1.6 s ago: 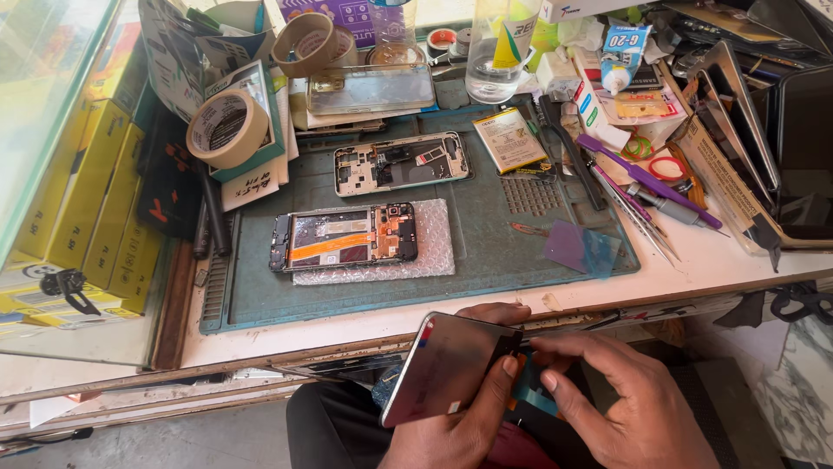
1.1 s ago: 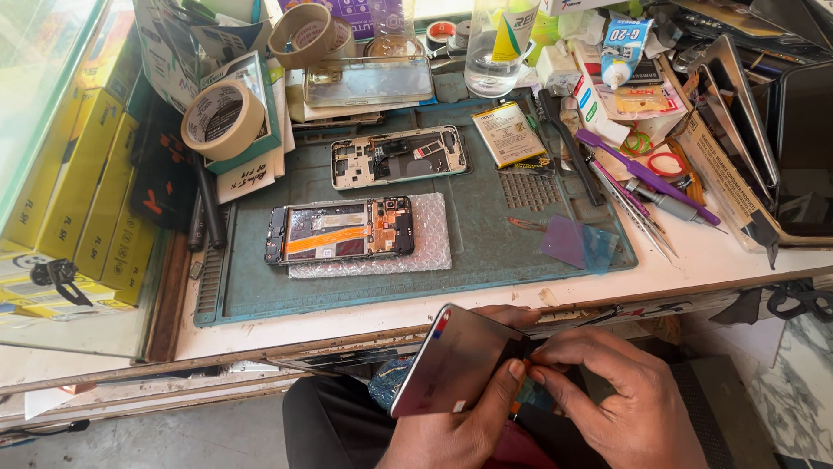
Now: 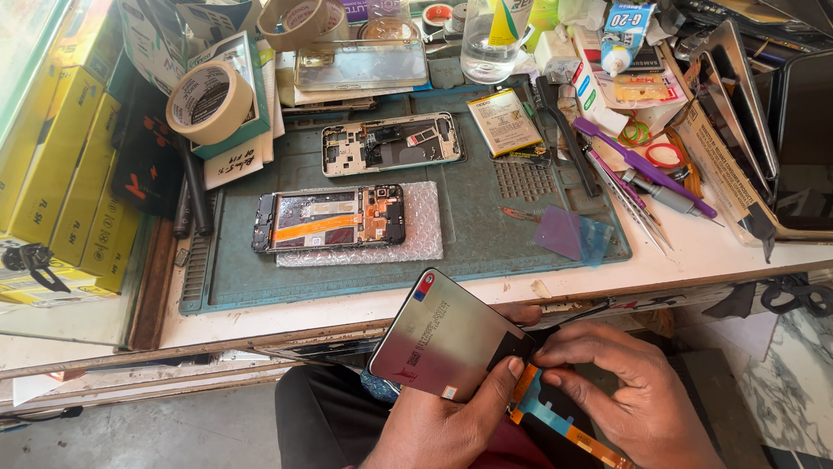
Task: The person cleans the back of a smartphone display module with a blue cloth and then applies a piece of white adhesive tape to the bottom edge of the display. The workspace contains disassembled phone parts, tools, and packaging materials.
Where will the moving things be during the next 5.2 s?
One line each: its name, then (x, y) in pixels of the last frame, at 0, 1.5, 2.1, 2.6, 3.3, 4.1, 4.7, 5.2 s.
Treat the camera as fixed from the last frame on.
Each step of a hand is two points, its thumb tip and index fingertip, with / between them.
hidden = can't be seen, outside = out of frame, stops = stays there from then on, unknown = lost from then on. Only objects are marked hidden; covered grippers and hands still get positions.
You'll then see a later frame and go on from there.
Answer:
smartphone display module with orange flex cable: (446, 339) (444, 344) (458, 318) (534, 332) (550, 293) (546, 289) (560, 289) (527, 255)
black phone chassis with orange ribbon cable: (328, 218) (328, 218) (328, 218) (328, 218) (323, 233) (317, 232) (333, 243) (367, 237)
blue T-shaped protective film: (540, 405) (536, 393) (538, 405) (551, 455) (559, 404) (551, 401) (564, 400) (539, 357)
left hand: (515, 363)/(525, 324) (510, 356)/(518, 320) (515, 362)/(531, 322) (582, 416)/(583, 377) (327, 267)/(340, 183) (325, 262)/(328, 166) (343, 281)/(344, 176) (362, 284)/(379, 168)
right hand: (552, 382)/(546, 360) (574, 421)/(562, 394) (586, 419)/(565, 407) (575, 357)/(559, 338) (586, 295)/(574, 288) (580, 293)/(568, 286) (594, 292)/(582, 285) (558, 260)/(547, 247)

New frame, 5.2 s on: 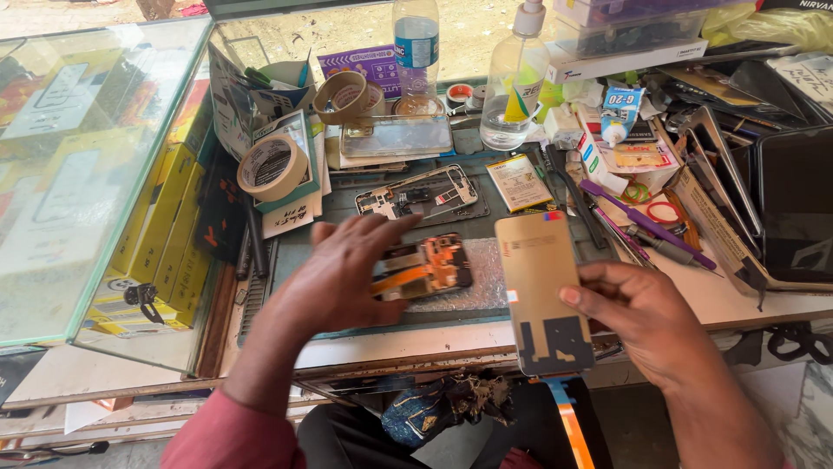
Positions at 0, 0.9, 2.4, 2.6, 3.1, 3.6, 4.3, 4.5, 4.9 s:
smartphone display module with orange flex cable: (543, 293) (506, 276) stops
black phone chassis with orange ribbon cable: (404, 272) (338, 271) (343, 264) stops
blue T-shaped protective film: (556, 388) hidden (517, 352) (516, 353) (516, 358) (512, 346) stops
left hand: (396, 314)/(414, 215) (336, 304)/(347, 231) (522, 373)/(493, 337) (525, 374)/(500, 333) (526, 397)/(505, 338) (521, 386)/(488, 307) (523, 392)/(485, 303) (523, 388)/(483, 301) (522, 395)/(486, 309)
right hand: (571, 298)/(561, 286) (513, 276)/(522, 224) (553, 345)/(544, 332) (554, 346)/(544, 331) (552, 364)/(537, 343) (535, 378)/(526, 359) (527, 351)/(526, 337) (529, 315)/(534, 308) (542, 362)/(541, 341)

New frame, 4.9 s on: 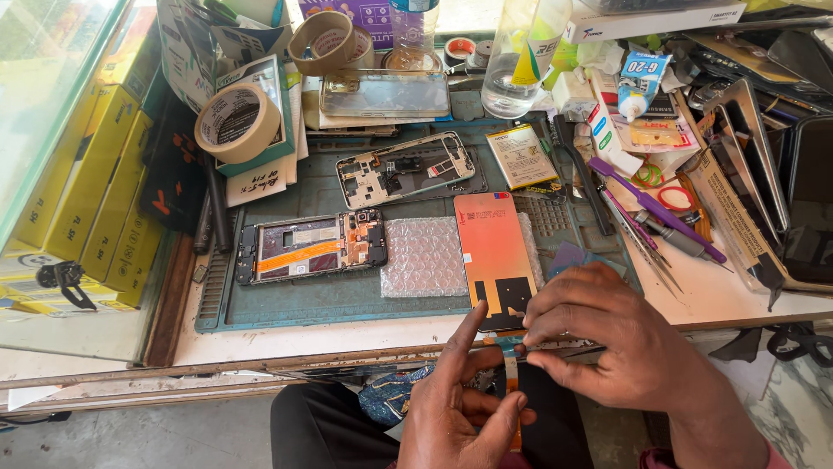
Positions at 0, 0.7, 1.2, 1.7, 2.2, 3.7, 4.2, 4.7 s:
smartphone display module with orange flex cable: (496, 261) (494, 261) (494, 261) (498, 261) (501, 261) (513, 256) (499, 276) (495, 306)
blue T-shaped protective film: (509, 344) (504, 344) (519, 323) (575, 355) hidden hidden hidden hidden
left hand: (510, 396)/(474, 300) (508, 396)/(472, 298) (508, 398)/(473, 300) (508, 396)/(469, 300) (496, 372)/(457, 296) (495, 359)/(488, 299) (501, 331)/(498, 301) (500, 370)/(509, 342)
right hand: (535, 362)/(536, 340) (518, 354)/(517, 341) (526, 318)/(535, 310) (583, 346)/(591, 343) (549, 350)/(557, 315) (552, 274)/(539, 249) (567, 311)/(556, 276) (573, 406)/(557, 347)

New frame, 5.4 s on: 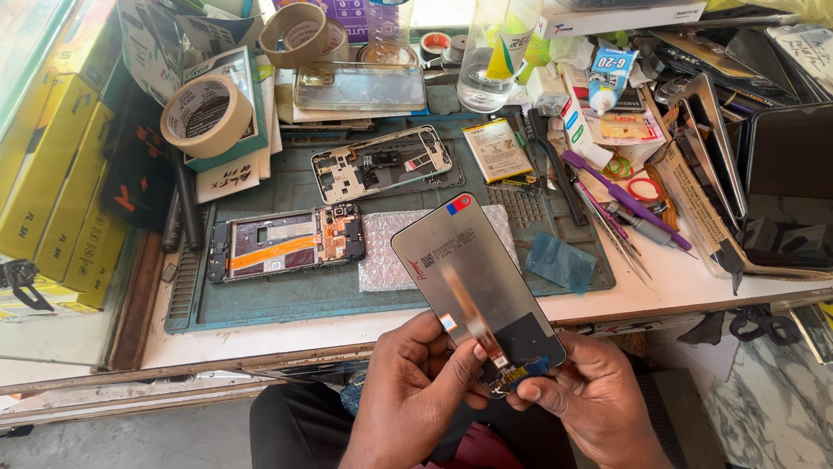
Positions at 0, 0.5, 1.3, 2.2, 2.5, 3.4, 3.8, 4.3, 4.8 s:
smartphone display module with orange flex cable: (478, 290) (481, 290) (488, 287) (489, 283) (488, 284) (488, 282) (484, 283) (492, 289) (505, 283)
left hand: (481, 343)/(485, 331) (485, 344)/(490, 327) (489, 339)/(497, 328) (508, 353)/(499, 331) (505, 352)/(501, 324) (499, 344)/(497, 319) (496, 347)/(496, 322) (499, 373)/(496, 323) (516, 366)/(510, 320)
right hand: (533, 386)/(517, 346) (530, 379)/(521, 349) (531, 376)/(519, 347) (530, 367)/(521, 344) (528, 368)/(519, 344) (526, 366)/(519, 344) (531, 360)/(518, 342) (537, 363)/(522, 342) (542, 348)/(540, 340)

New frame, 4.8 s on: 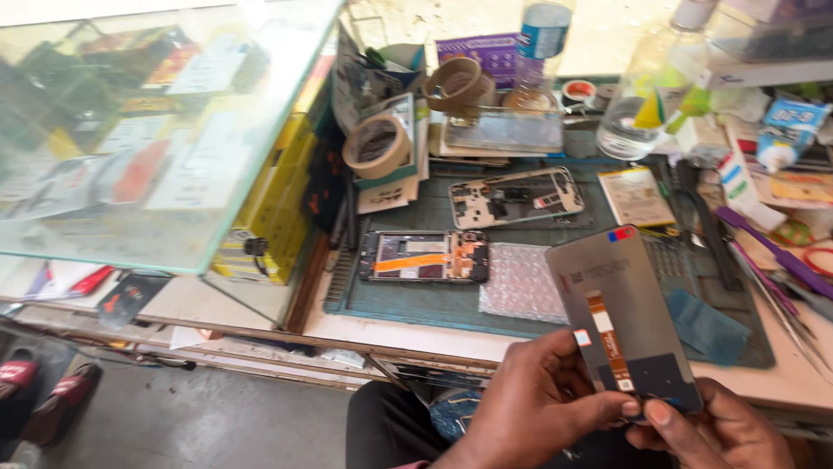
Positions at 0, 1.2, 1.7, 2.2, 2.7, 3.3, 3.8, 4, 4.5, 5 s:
smartphone display module with orange flex cable: (622, 323) (636, 322) (633, 326) (646, 325) (598, 287) (585, 283) stops
left hand: (632, 405)/(629, 359) (633, 405)/(631, 359) (641, 397)/(641, 381) (658, 391)/(659, 380) (629, 347)/(630, 339) stops
right hand: (658, 405)/(656, 395) (673, 401)/(665, 395) (670, 404)/(656, 396) (682, 404)/(671, 391) (699, 395)/(704, 354) (682, 361)/(669, 343) (681, 355)/(659, 348) (675, 359)/(657, 353) (662, 377)/(659, 362) (642, 384)/(649, 376)

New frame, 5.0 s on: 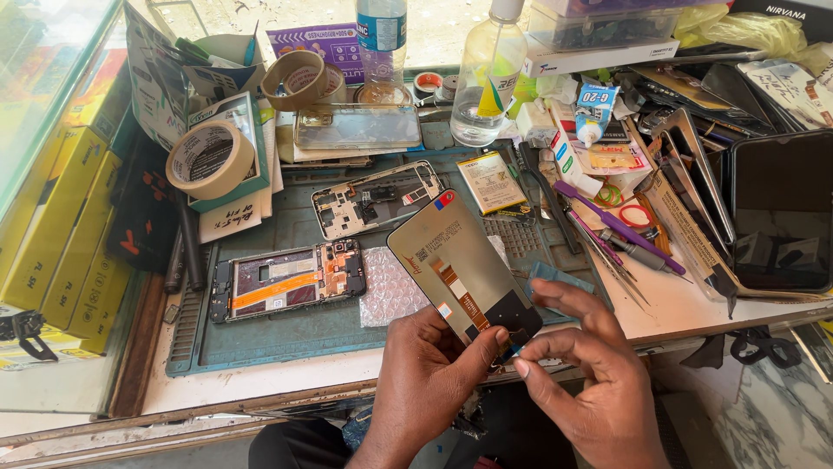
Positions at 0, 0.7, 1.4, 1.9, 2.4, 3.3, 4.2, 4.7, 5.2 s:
smartphone display module with orange flex cable: (463, 275) (455, 271) (460, 283) (471, 293) (498, 313) (452, 278) stops
small blue adhesive backing strip: (515, 350) (555, 374) (547, 412) (544, 410) (570, 412) (549, 297) hidden hidden hidden
left hand: (499, 333)/(501, 327) (492, 326)/(494, 316) (493, 333)/(494, 323) (504, 347)/(504, 336) (532, 373)/(531, 365) (394, 330)/(381, 308) (396, 323)/(380, 311) (394, 325)/(381, 317) (416, 323)/(393, 281)
right hand: (521, 366)/(526, 357) (556, 381)/(564, 376) (534, 362)/(521, 365) (539, 367)/(526, 371) (566, 371)/(552, 372) (514, 269)/(517, 286) (538, 247)/(537, 239) (586, 252)/(579, 232) (506, 323)/(522, 234)

